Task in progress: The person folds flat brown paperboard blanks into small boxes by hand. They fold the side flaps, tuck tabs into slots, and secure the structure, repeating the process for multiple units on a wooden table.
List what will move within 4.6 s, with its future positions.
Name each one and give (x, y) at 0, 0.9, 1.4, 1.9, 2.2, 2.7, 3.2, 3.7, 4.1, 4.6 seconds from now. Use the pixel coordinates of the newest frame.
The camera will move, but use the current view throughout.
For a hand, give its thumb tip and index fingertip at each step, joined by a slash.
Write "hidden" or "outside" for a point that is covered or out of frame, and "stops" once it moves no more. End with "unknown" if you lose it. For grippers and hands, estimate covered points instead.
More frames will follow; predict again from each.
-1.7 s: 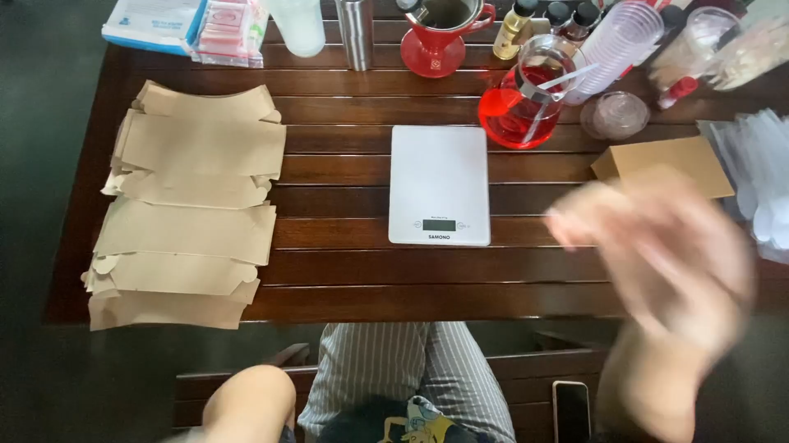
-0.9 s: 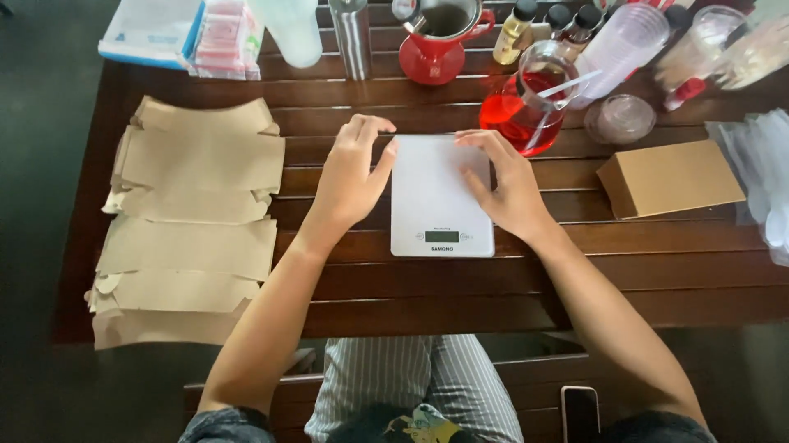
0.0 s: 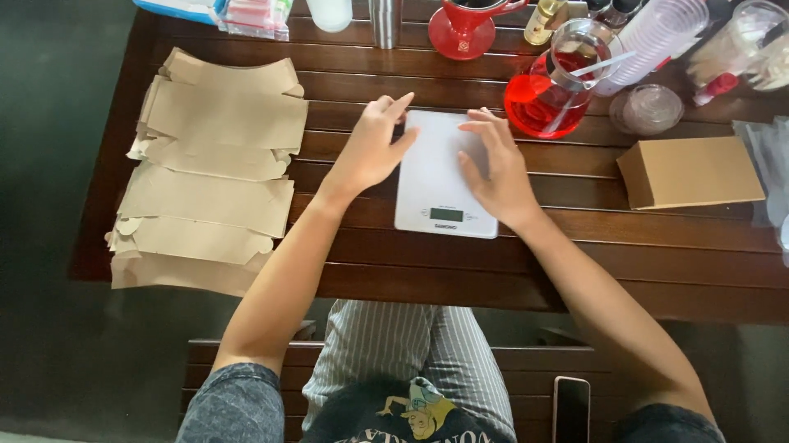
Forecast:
white digital kitchen scale: (449, 174) (449, 174) (441, 162) (426, 125) (422, 115) (409, 118) (415, 76) stops
brown paperboard box blank: (217, 158) (217, 158) (203, 168) (208, 168) (208, 171) (203, 172) (297, 170) (436, 181) (423, 199) (428, 191)
left hand: (413, 133)/(415, 103) (330, 128)/(292, 74) (313, 133)/(275, 92) (290, 119)/(281, 127) (249, 106)/(257, 128) (260, 91)/(254, 110) (295, 42)/(293, 91) (526, 152)/(519, 149) (425, 112)/(437, 87) (395, 101)/(398, 91)
right hand: (464, 155)/(459, 129) (447, 166)/(455, 127) (429, 231)/(407, 171) (421, 185)/(411, 150) (422, 172)/(417, 144) (427, 174)/(419, 145) (435, 165)/(431, 133) (540, 112)/(526, 109) (494, 127)/(478, 116) (487, 120)/(485, 107)

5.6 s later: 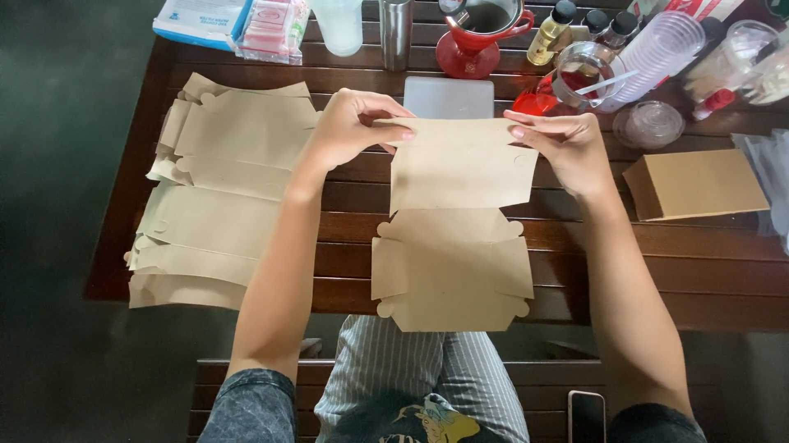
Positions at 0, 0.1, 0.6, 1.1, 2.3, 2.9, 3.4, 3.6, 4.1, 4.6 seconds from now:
left hand: (411, 137)/(416, 121) (410, 139)/(415, 123) (408, 136)/(412, 121) (411, 142)/(411, 129) (424, 162)/(421, 162) (431, 164)/(433, 164) (410, 157)/(410, 155) (407, 157)/(406, 155) (388, 157)/(391, 154) (381, 177)/(381, 148)
right hand: (509, 134)/(508, 116) (508, 135)/(511, 116) (502, 132)/(504, 115) (501, 152)/(498, 133) (472, 167)/(464, 161) (455, 171)/(444, 163) (476, 167)/(464, 159) (483, 168)/(473, 159) (495, 172)/(491, 154) (494, 154)/(487, 146)

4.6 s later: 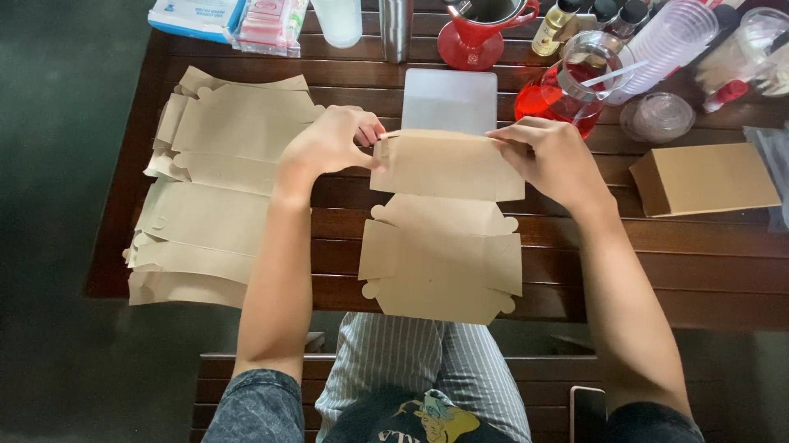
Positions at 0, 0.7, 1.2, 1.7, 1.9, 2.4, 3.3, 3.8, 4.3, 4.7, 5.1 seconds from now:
brown paperboard box blank: (444, 214) (443, 195) (448, 178) (448, 170) (448, 172) (440, 194) (441, 195) (445, 197) (447, 198) (441, 198) (437, 197)
left hand: (380, 171)/(380, 142) (385, 142)/(380, 131) (400, 117)/(384, 118) (396, 150)/(398, 137) (390, 150)/(394, 133) (375, 145)/(392, 145) (366, 125)/(395, 146) (446, 171)/(445, 173) (456, 175)/(455, 172) (443, 168)/(440, 169) (408, 158)/(408, 166)
right hand: (496, 148)/(489, 139) (507, 119)/(505, 102) (498, 140)/(506, 118) (503, 130)/(510, 109) (504, 135)/(505, 118) (495, 158)/(483, 145) (496, 173)/(478, 164) (508, 190)/(479, 166) (506, 214)/(478, 158) stops

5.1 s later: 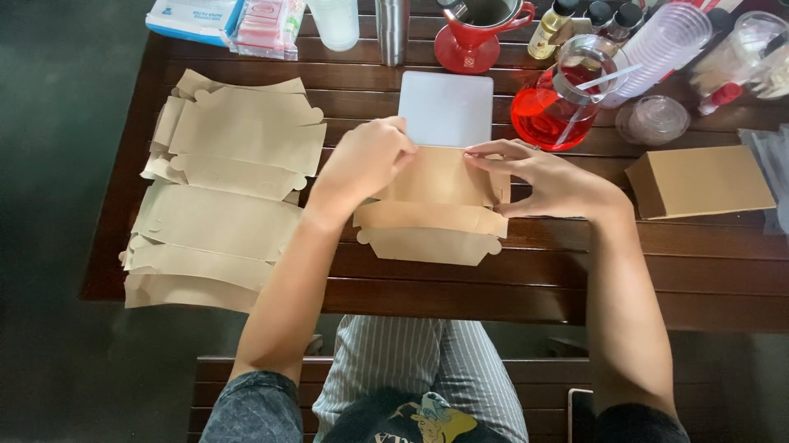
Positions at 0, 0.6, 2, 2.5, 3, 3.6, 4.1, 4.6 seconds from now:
brown paperboard box blank: (434, 199) (434, 198) (429, 154) (432, 142) (433, 146) (440, 139) stops
left hand: (405, 160)/(405, 168) (376, 156)/(375, 157) (376, 95)/(378, 71) (462, 241)/(457, 209) (431, 248)/(452, 209) (425, 227)/(430, 216) (404, 196)/(395, 207) (390, 192)/(353, 185)
right hand: (502, 215)/(471, 164) (501, 212)/(469, 164) (487, 158)/(482, 123) (499, 160)/(494, 140) (472, 259)/(468, 202) (479, 226)/(470, 208) (482, 201)/(470, 189) (484, 199)/(505, 201)

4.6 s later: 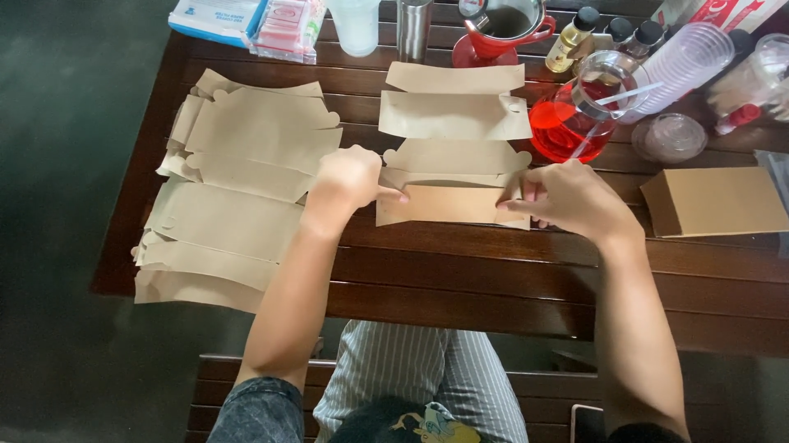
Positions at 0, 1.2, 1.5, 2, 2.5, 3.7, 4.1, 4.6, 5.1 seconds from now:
left hand: (402, 199)/(365, 190) (399, 201)/(390, 181) (395, 206)/(397, 177) (390, 202)/(393, 178) (384, 196)/(383, 178) (412, 199)/(424, 150) (415, 154)/(407, 123) (414, 156)/(419, 94) (430, 187)/(419, 135)
right hand: (498, 210)/(519, 213) (434, 210)/(431, 206) (438, 212)/(438, 216) (472, 201)/(477, 209) (500, 199)/(512, 200) (501, 208)/(510, 182) (503, 171)/(531, 124) (496, 156)/(515, 120) (457, 188)/(448, 164)

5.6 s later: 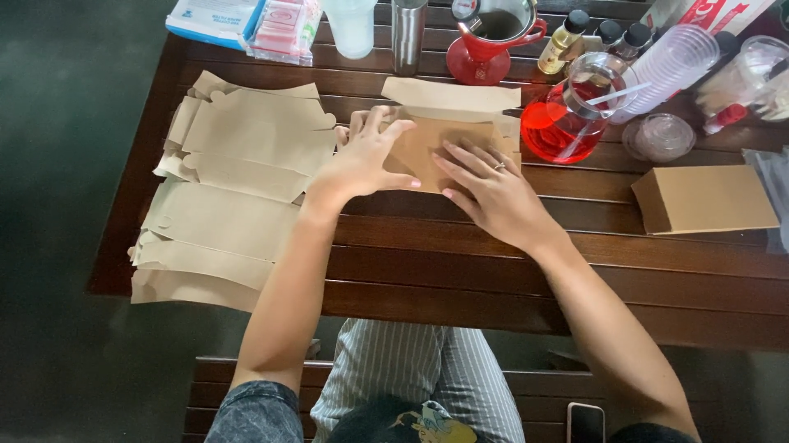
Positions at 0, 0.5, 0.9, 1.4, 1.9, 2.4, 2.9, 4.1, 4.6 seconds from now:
brown paperboard box blank: (444, 143) (443, 143) (446, 143) (447, 143) (449, 144) (457, 148) (424, 210) (467, 233) (471, 234)
left hand: (417, 189)/(410, 131) (392, 191)/(391, 124) (384, 195)/(382, 123) (385, 135)/(389, 137) (399, 154)/(393, 126) (405, 139)/(420, 126) (401, 155)/(398, 120) (436, 144)/(445, 133) (427, 142)/(445, 135)
right hand: (443, 191)/(433, 158) (476, 197)/(462, 157) (492, 202)/(480, 155) (498, 196)/(487, 146) (499, 197)/(487, 124) (507, 190)/(508, 139) (511, 217)/(501, 186) (457, 189)/(454, 127) (440, 202)/(428, 155)

